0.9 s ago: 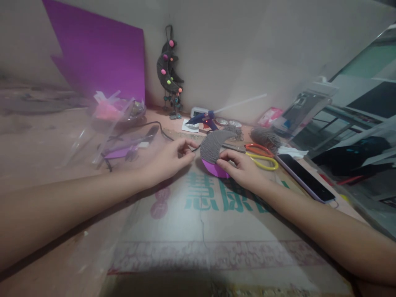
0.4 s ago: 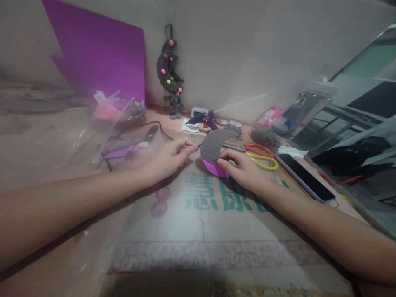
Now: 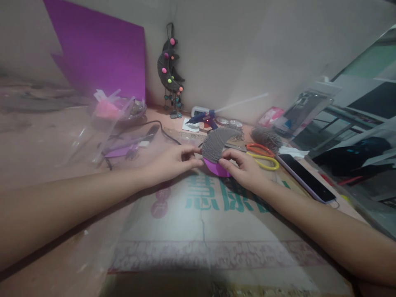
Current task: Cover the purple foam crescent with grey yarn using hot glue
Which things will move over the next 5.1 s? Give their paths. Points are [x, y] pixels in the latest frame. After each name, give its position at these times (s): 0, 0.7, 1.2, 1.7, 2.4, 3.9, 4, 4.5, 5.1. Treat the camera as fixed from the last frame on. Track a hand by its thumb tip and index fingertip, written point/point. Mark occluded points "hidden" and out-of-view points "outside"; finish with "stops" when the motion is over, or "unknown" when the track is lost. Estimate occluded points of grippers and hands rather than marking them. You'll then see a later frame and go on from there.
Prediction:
purple foam crescent wrapped in grey yarn: [213, 148] [216, 145] [216, 145] [215, 146] [214, 147] [210, 156] [210, 156] [212, 150] [213, 148]
left hand: [203, 162]/[206, 157] [202, 162]/[198, 167] [199, 150]/[197, 163] [201, 155]/[199, 162] [196, 156]/[201, 153] [203, 168]/[205, 161] [203, 168]/[205, 160] [199, 155]/[206, 144] [195, 150]/[200, 147]

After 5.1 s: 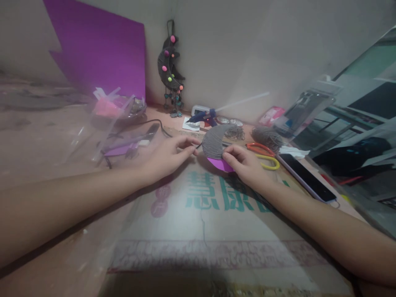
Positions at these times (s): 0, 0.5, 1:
left hand: [196, 148]/[200, 146] [194, 150]/[195, 153] [194, 146]/[190, 160]

